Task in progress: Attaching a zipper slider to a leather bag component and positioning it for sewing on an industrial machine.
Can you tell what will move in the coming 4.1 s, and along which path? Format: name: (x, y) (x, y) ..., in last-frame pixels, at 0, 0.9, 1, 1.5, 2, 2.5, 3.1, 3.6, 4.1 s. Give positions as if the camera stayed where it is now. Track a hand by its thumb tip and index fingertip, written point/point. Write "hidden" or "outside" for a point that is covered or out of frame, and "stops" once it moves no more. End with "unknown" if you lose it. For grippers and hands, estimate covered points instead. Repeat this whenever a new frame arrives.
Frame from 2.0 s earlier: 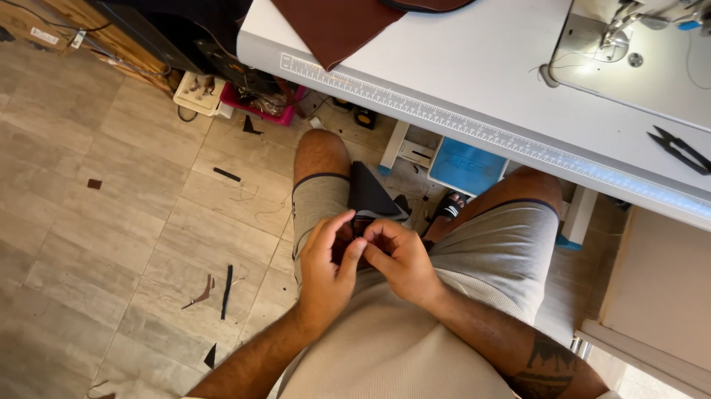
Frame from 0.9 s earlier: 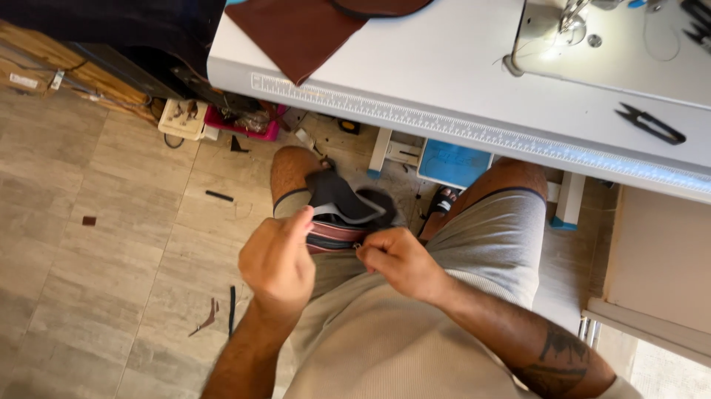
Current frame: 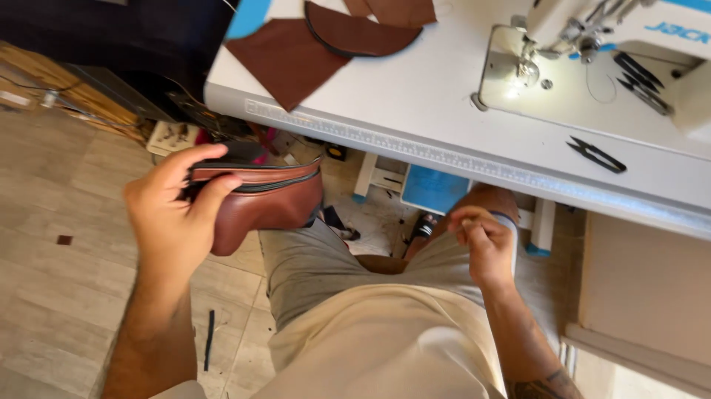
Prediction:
brown and black leather zippered bag panel: (261, 197) (320, 143) (339, 129) (338, 122) (346, 123) (343, 159) (365, 238) (385, 228) (369, 224)
left hand: (232, 171)/(220, 151) (321, 61)/(333, 45) (301, 30)/(314, 5) (258, 8)/outside (291, 40)/outside (370, 94)/(372, 77) (401, 198)/(402, 185) (389, 202)/(393, 193) (379, 195)/(378, 184)
right hand: (467, 224)/(466, 245) (389, 191)/(427, 203) (403, 190)/(456, 190) (428, 182)/(473, 182) (413, 194)/(436, 208) (473, 183)/(456, 183) (409, 188)/(410, 187) (481, 169)/(467, 171) (442, 267)/(433, 259)

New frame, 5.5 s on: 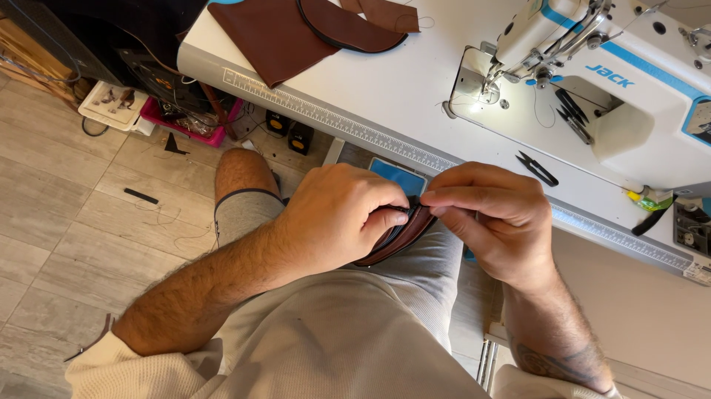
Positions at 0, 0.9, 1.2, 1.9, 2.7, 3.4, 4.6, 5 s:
brown and black leather zippered bag panel: (398, 235) (389, 247) (390, 249) (394, 242) (394, 242) (367, 226) (380, 211) (386, 214)
silver metal zipper slider: hidden hidden hidden (411, 226) (397, 235) hidden (424, 185) (433, 188)
left hand: (401, 213)/(406, 207) (397, 222)/(396, 215) (397, 222)/(394, 214) (404, 213)/(402, 222) (402, 212)/(406, 212) (363, 207)/(366, 207) (388, 190)/(381, 171) (395, 199)/(389, 179)
right hand: (427, 207)/(424, 195) (411, 217)/(406, 219) (409, 217)/(404, 220) (413, 226)/(411, 212) (403, 223)/(411, 207) (383, 218)/(372, 217) (441, 189)/(424, 184) (437, 192)/(438, 179)

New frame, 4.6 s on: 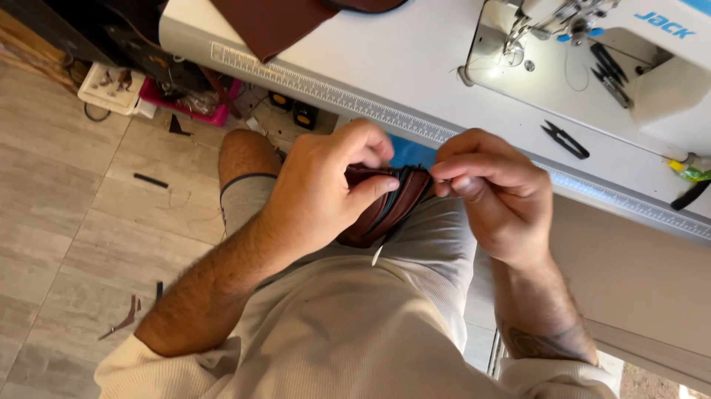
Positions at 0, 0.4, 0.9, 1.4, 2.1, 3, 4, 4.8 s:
brown and black leather zippered bag panel: (387, 206) (392, 211) (400, 218) (399, 229) (401, 233) (403, 230) (406, 220) (403, 227)
silver metal zipper slider: (435, 177) (447, 180) (429, 194) (414, 201) (413, 207) (413, 204) stops
left hand: (395, 182)/(385, 161) (402, 193)/(395, 171) (415, 202)/(402, 186) (416, 208)/(403, 192) (410, 211)/(398, 197) (412, 207)/(398, 199) stops
right hand: (456, 181)/(436, 176) (452, 185)/(453, 169) (424, 196)/(433, 192) (422, 202)/(419, 200) (421, 203)/(419, 201) (413, 210)/(414, 199) (421, 207)/(425, 202) (422, 203)/(426, 204)

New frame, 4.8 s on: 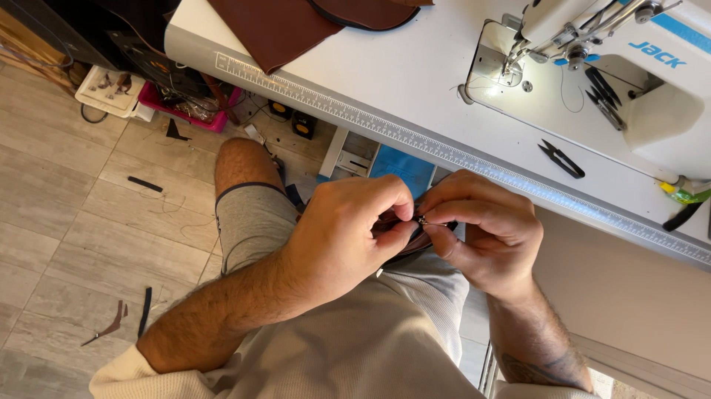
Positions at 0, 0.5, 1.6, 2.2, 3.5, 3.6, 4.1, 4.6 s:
brown and black leather zippered bag panel: (404, 242) (404, 241) (411, 243) (390, 249) (386, 257) stops
silver metal zipper slider: (421, 219) (417, 217) (419, 226) (392, 236) (388, 253) (388, 253) (390, 253) (392, 241)
left hand: (409, 220)/(399, 216) (406, 220)/(394, 218) (412, 224)/(394, 214) (390, 236)/(374, 188) (385, 253)/(378, 208) (386, 254)/(377, 208) (391, 249)/(365, 217) (387, 235)/(349, 217)
right hand: (424, 218)/(429, 220) (423, 222)/(428, 218) (435, 224)/(433, 216) (411, 238)/(414, 215) (392, 252)/(389, 243) (392, 251)/(388, 239) (394, 249)/(391, 242) (397, 237)/(393, 227)

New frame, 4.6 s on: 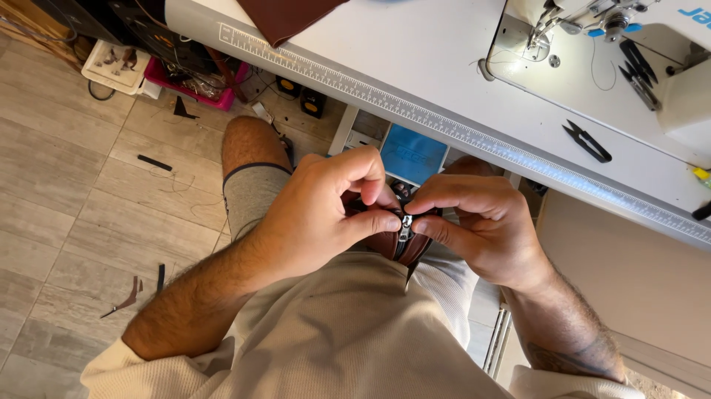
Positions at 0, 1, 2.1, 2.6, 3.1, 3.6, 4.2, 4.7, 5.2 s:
brown and black leather zippered bag panel: (398, 239) (392, 234) (357, 187) (343, 195) (368, 192) (366, 188) (417, 206) (393, 57) (403, 40)
silver metal zipper slider: (405, 227) (396, 229) (384, 209) (395, 210) hidden hidden (431, 173) outside outside
left hand: (400, 220)/(361, 201) (392, 212)/(354, 207) (358, 196)/(386, 193) (298, 153)/(317, 143) (388, 210)/(416, 210) (396, 236)/(401, 135) (349, 112)/(352, 123) outside outside
right hand: (411, 224)/(406, 212) (402, 209)/(399, 218) (398, 219)/(395, 213) (410, 215)/(404, 213) (408, 219)/(407, 186) (415, 202)/(426, 193) (505, 202)/(508, 193) (451, 89)/(476, 64) (506, 82)/(498, 80)

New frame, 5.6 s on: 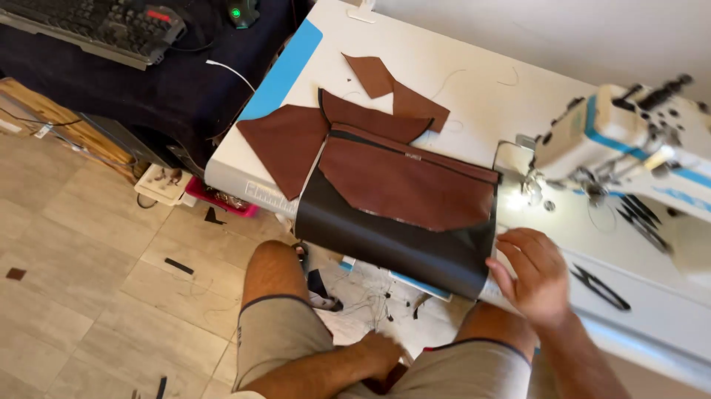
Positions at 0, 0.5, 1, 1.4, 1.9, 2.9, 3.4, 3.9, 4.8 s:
brown and black leather zippered bag panel: (398, 205) (398, 205) (398, 205) (398, 205) (408, 199) (415, 191) (410, 188) (418, 199) (438, 194)
silver metal zipper slider: (413, 156) (413, 156) (413, 156) (413, 156) (420, 154) (435, 148) (430, 146) (433, 159) (461, 153)
black thread snips: (601, 288) (601, 288) (601, 288) (601, 288) (601, 288) (601, 288) (601, 288) (592, 279) (642, 228)
left hand: (391, 372)/(392, 359) (407, 329)/(406, 323) (437, 328)/(427, 323) (480, 208)/(474, 208) (477, 162)/(469, 162) (521, 218)/(513, 205) (541, 272)/(531, 263) (474, 217)/(489, 175) (491, 219)/(508, 178)
right hand: (487, 258)/(497, 244) (483, 276)/(489, 215) (495, 236)/(514, 211) (497, 228)/(501, 221) (501, 227)/(506, 219) (547, 211)/(551, 210) (550, 209)/(553, 212) (598, 286)/(601, 277) (514, 233)/(527, 207)

